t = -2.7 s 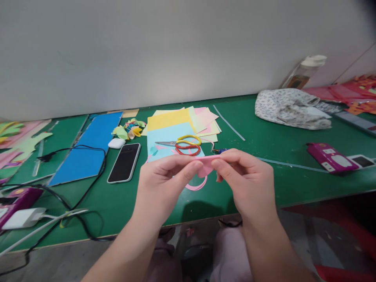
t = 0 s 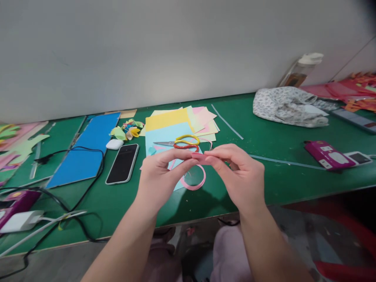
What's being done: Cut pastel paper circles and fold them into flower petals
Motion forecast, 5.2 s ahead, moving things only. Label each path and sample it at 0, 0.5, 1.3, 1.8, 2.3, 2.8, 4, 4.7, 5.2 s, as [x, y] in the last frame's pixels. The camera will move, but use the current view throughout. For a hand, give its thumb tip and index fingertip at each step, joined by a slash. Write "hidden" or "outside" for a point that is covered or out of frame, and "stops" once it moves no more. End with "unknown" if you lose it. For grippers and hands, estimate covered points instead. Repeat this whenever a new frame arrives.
left hand: [196, 159]/[197, 157] [194, 160]/[194, 158] [196, 162]/[200, 163] [197, 160]/[198, 161] [185, 148]/[195, 154] [191, 152]/[196, 165] [194, 158]/[194, 170] [193, 158]/[194, 169] [189, 155]/[191, 166]
right hand: [208, 157]/[205, 157] [212, 159]/[211, 160] [211, 162]/[209, 167] [206, 163]/[204, 162] [207, 161]/[205, 168] [204, 162]/[202, 169] [202, 159]/[203, 165] [200, 159]/[200, 166] [197, 162]/[199, 169]

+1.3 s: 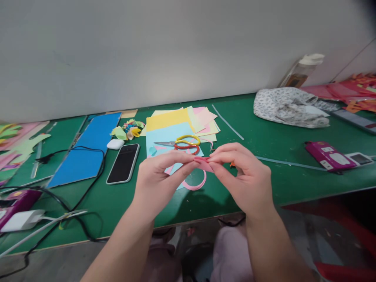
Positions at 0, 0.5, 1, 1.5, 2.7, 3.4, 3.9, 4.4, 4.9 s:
folded pink paper circle: [203, 163] [202, 162] [201, 163] [198, 162] [198, 161] [196, 161] [195, 163] stops
left hand: [196, 163]/[200, 164] [197, 161]/[198, 161] [186, 149]/[196, 154] [191, 153]/[196, 166] [195, 159]/[194, 170] [194, 159]/[194, 170] [189, 156]/[191, 166] [185, 153]/[188, 162] [193, 154]/[194, 163]
right hand: [211, 162]/[209, 168] [206, 163]/[204, 163] [208, 162]/[206, 169] [204, 163]/[202, 169] [202, 160]/[203, 166] [200, 160]/[200, 166] [198, 163]/[199, 169] [196, 163]/[199, 170] [198, 162]/[199, 166]

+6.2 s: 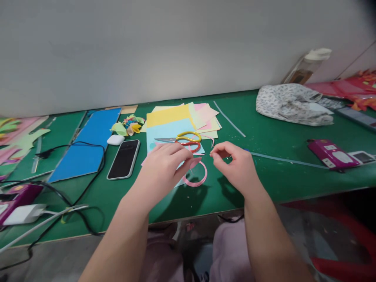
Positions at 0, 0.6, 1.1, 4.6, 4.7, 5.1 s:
folded pink paper circle: [196, 161] [198, 162] [198, 159] [192, 166] [191, 164] [166, 149]
right hand: [213, 157]/[210, 158] [211, 160]/[207, 163] [201, 158]/[198, 161] [198, 160]/[196, 163] [197, 157]/[194, 160] [169, 144]/[170, 148]

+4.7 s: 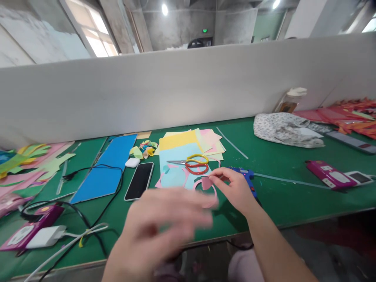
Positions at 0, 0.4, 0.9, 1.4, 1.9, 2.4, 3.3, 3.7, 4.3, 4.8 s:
folded pink paper circle: [206, 183] [192, 171] [204, 173] [211, 169] [206, 172] [199, 167] [204, 168] [202, 164] [198, 164] [199, 166]
left hand: [190, 199]/[198, 195] [190, 170]/[190, 170] [199, 168]/[198, 173] [200, 173]/[207, 163] [202, 174]/[205, 162] [202, 167]/[202, 166] [191, 169]/[195, 157] [201, 167]/[200, 167] [199, 169]/[200, 167] [199, 168]/[200, 170]
right hand: [211, 177]/[208, 179] [195, 167]/[195, 170] [214, 163]/[209, 158] [213, 160]/[213, 157] [207, 162]/[206, 160] [203, 168]/[202, 168] [209, 164]/[210, 168] [204, 168]/[202, 165] [201, 168]/[200, 167] [214, 157]/[212, 157]

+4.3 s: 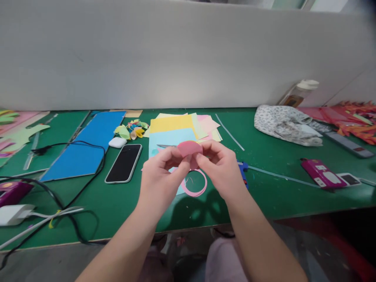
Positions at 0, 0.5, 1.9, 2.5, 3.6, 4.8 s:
folded pink paper circle: [190, 151] [191, 153] [200, 164] [191, 156] [195, 158] [193, 160]
left hand: [190, 157]/[191, 154] [191, 156]/[191, 158] [192, 155]/[192, 154] [192, 155]/[187, 141] [189, 159]/[195, 155] [185, 154]/[185, 158]
right hand: [193, 156]/[192, 155] [211, 144]/[209, 144] [206, 158]/[196, 161] [193, 159]/[195, 149] [204, 160]/[204, 162] [197, 161]/[199, 166]

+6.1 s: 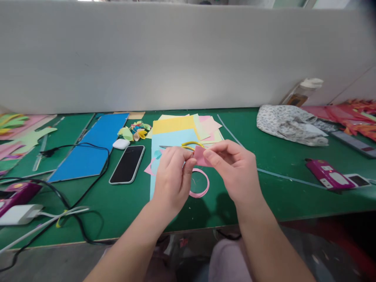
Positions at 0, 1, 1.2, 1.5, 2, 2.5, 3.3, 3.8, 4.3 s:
folded pink paper circle: [201, 157] [191, 153] [190, 154] [192, 156] [188, 161] [188, 161] [185, 163] stops
left hand: [193, 159]/[195, 165] [186, 150]/[188, 158] [186, 150]/[188, 158] [187, 153]/[189, 159] [186, 160]/[187, 159] [191, 164]/[193, 158] [187, 164]/[187, 161] [184, 161]/[187, 159] [183, 165]/[182, 161]
right hand: [205, 153]/[205, 157] [198, 150]/[194, 149] [196, 152]/[193, 152] [193, 156]/[191, 155] [192, 162]/[188, 161] [190, 159]/[190, 160] [188, 159]/[188, 157] [188, 157]/[189, 155] [193, 160]/[188, 158]

